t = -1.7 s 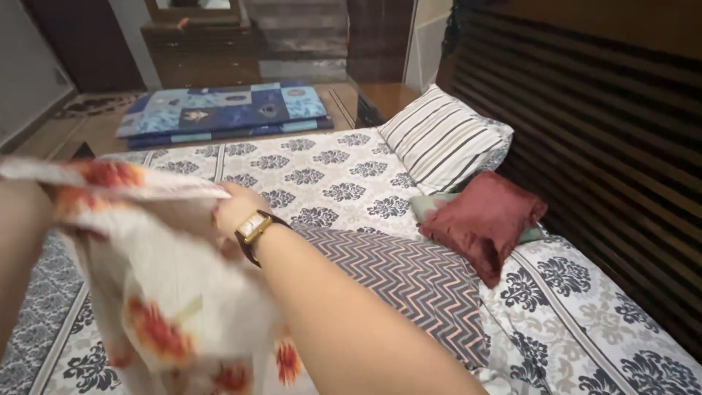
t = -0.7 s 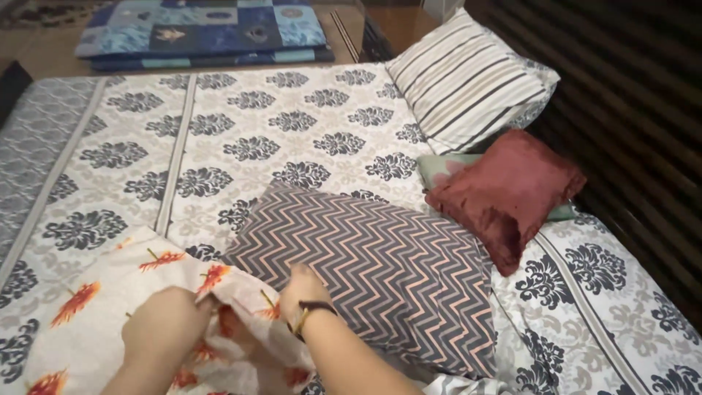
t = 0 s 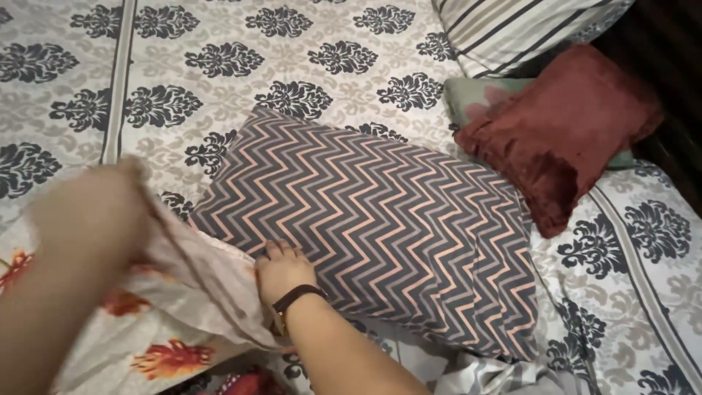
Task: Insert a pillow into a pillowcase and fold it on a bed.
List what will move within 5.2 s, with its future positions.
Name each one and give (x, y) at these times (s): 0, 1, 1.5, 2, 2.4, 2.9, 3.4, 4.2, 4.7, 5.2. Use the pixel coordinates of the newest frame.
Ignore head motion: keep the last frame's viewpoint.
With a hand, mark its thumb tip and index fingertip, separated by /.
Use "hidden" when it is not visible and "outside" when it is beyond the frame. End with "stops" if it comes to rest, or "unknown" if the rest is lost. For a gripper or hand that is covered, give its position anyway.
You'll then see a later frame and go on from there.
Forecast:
white pillowcase with orange flowers: (148, 313) hidden hidden hidden (71, 317) outside outside outside (139, 244) (564, 222)
grey and peach zigzag pillow: (373, 230) (373, 230) (371, 219) (407, 219) (360, 266) (396, 308) (363, 316) outside stops
right hand: (259, 272)/(262, 260) (243, 276)/(230, 237) (263, 228)/(264, 208) (326, 201)/(322, 183) (338, 214)/(309, 198) (331, 245)/(341, 226) (327, 324)/(369, 312) outside/(210, 368) (451, 206)/(432, 200) outside

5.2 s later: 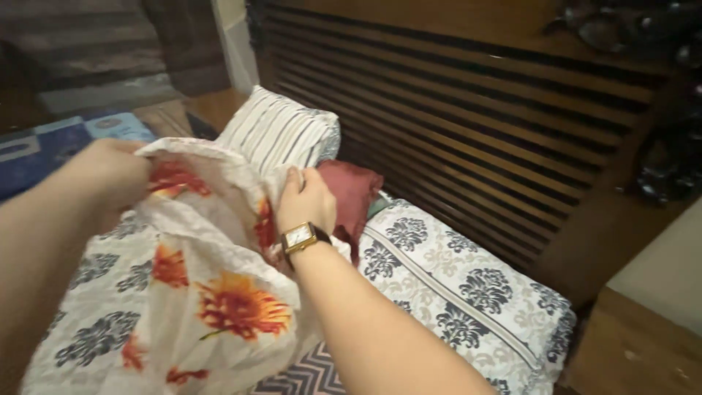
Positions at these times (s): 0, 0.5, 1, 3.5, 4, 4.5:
white pillowcase with orange flowers: (214, 269) (339, 195) (353, 228) (327, 274) stops
grey and peach zigzag pillow: (307, 375) (307, 375) (307, 375) outside outside outside
left hand: (157, 177)/(174, 170) (319, 110)/(334, 96) (325, 184)/(342, 167) outside outside outside/(208, 394)
right hand: (290, 168)/(296, 180) (414, 140)/(411, 136) (397, 223)/(401, 220) (319, 372)/(367, 361) outside/(280, 370) outside

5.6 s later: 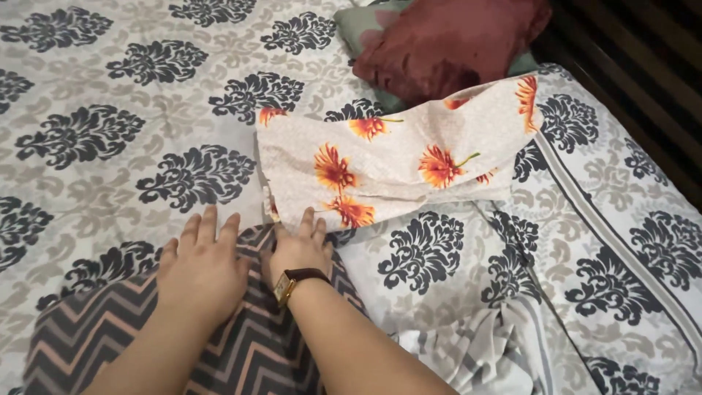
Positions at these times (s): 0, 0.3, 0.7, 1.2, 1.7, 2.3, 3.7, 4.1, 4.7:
white pillowcase with orange flowers: (395, 159) (386, 163) (382, 193) (221, 239) outside outside outside (47, 213) outside
left hand: (247, 261)/(233, 213) (250, 252)/(236, 208) (229, 235)/(232, 210) outside outside unknown
right hand: (263, 255)/(276, 219) (277, 236)/(288, 218) (246, 216)/(244, 222) outside unknown

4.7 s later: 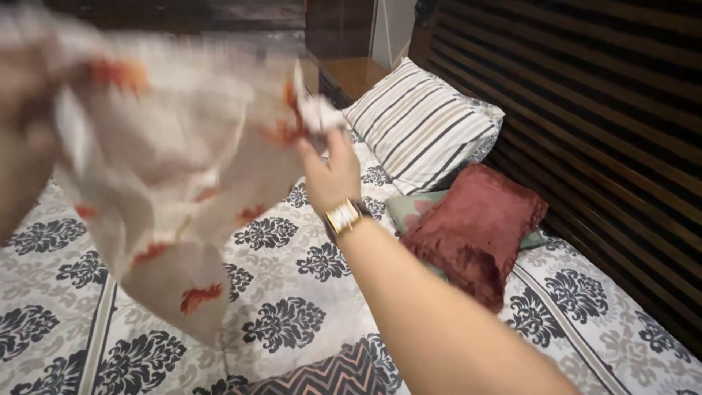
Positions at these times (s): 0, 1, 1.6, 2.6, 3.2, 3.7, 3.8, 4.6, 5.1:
white pillowcase with orange flowers: (181, 165) (274, 281) (277, 274) (277, 265) (305, 276) (308, 288) (312, 289) (297, 297) (296, 288)
grey and peach zigzag pillow: (318, 376) (318, 376) (318, 376) (325, 385) outside outside outside outside outside
left hand: (69, 132)/(108, 106) (334, 340)/(334, 328) (334, 320)/(330, 318) (324, 304)/(324, 291) (345, 339)/(354, 334) (358, 392)/(364, 381) outside/(370, 386) (344, 388)/(357, 377) (320, 364)/(329, 355)
right hand: (303, 144)/(314, 123) (362, 326)/(362, 313) (358, 339)/(354, 321) outside/(347, 376) (349, 363)/(354, 367) (380, 376)/(391, 351) (379, 382)/(385, 356) outside/(389, 392) outside/(402, 378)

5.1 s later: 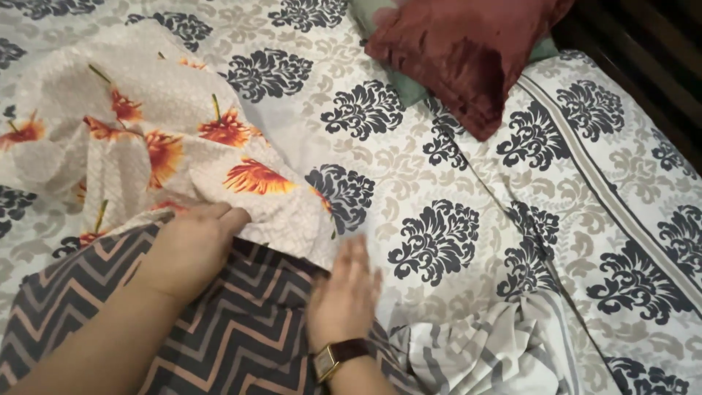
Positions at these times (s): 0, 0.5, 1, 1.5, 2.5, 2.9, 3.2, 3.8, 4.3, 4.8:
white pillowcase with orange flowers: (165, 143) (171, 150) (168, 156) (174, 158) (193, 165) (169, 161) (155, 163) (172, 204) (143, 206) (147, 208)
grey and peach zigzag pillow: (208, 329) (208, 329) (208, 329) (208, 329) (247, 320) (226, 318) (226, 323) (284, 326) (288, 334) (261, 382)
left hand: (226, 237)/(240, 225) (233, 254)/(231, 245) (164, 248)/(170, 216) (134, 265)/(128, 249) (83, 265)/(71, 260) (23, 259)/(18, 254) (8, 310)/(8, 280) outside (150, 350)/(146, 289) (280, 296)/(275, 257)
right hand: (315, 277)/(339, 240) (261, 268)/(254, 242) (250, 289)/(253, 273) (214, 258)/(202, 243) (77, 285)/(90, 269) (68, 291)/(69, 273) (89, 295)/(75, 284) (114, 317)/(127, 286) (163, 338)/(174, 304) (287, 300)/(309, 268)

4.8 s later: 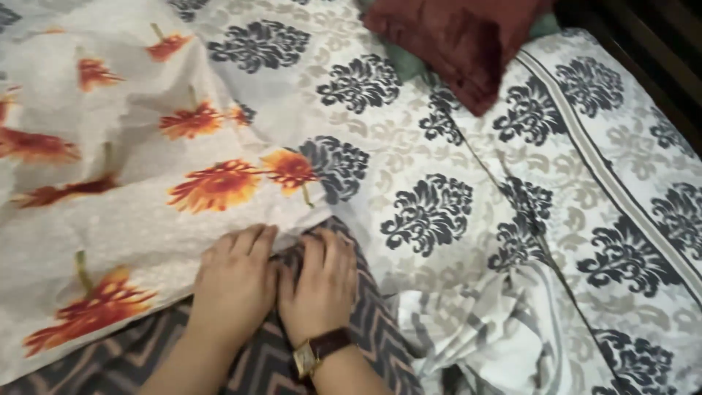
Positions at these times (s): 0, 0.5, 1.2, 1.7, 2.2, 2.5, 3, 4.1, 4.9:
white pillowcase with orange flowers: (143, 176) (181, 169) (78, 172) outside outside outside outside outside outside
grey and peach zigzag pillow: (258, 351) (272, 346) (198, 391) outside outside outside outside outside outside
left hand: (275, 265)/(270, 228) (293, 235)/(286, 204) (212, 188)/(214, 184) outside outside outside outside outside outside
right hand: (282, 269)/(304, 239) (289, 283)/(316, 246) (191, 303)/(209, 271) outside/(61, 344) outside outside outside outside outside

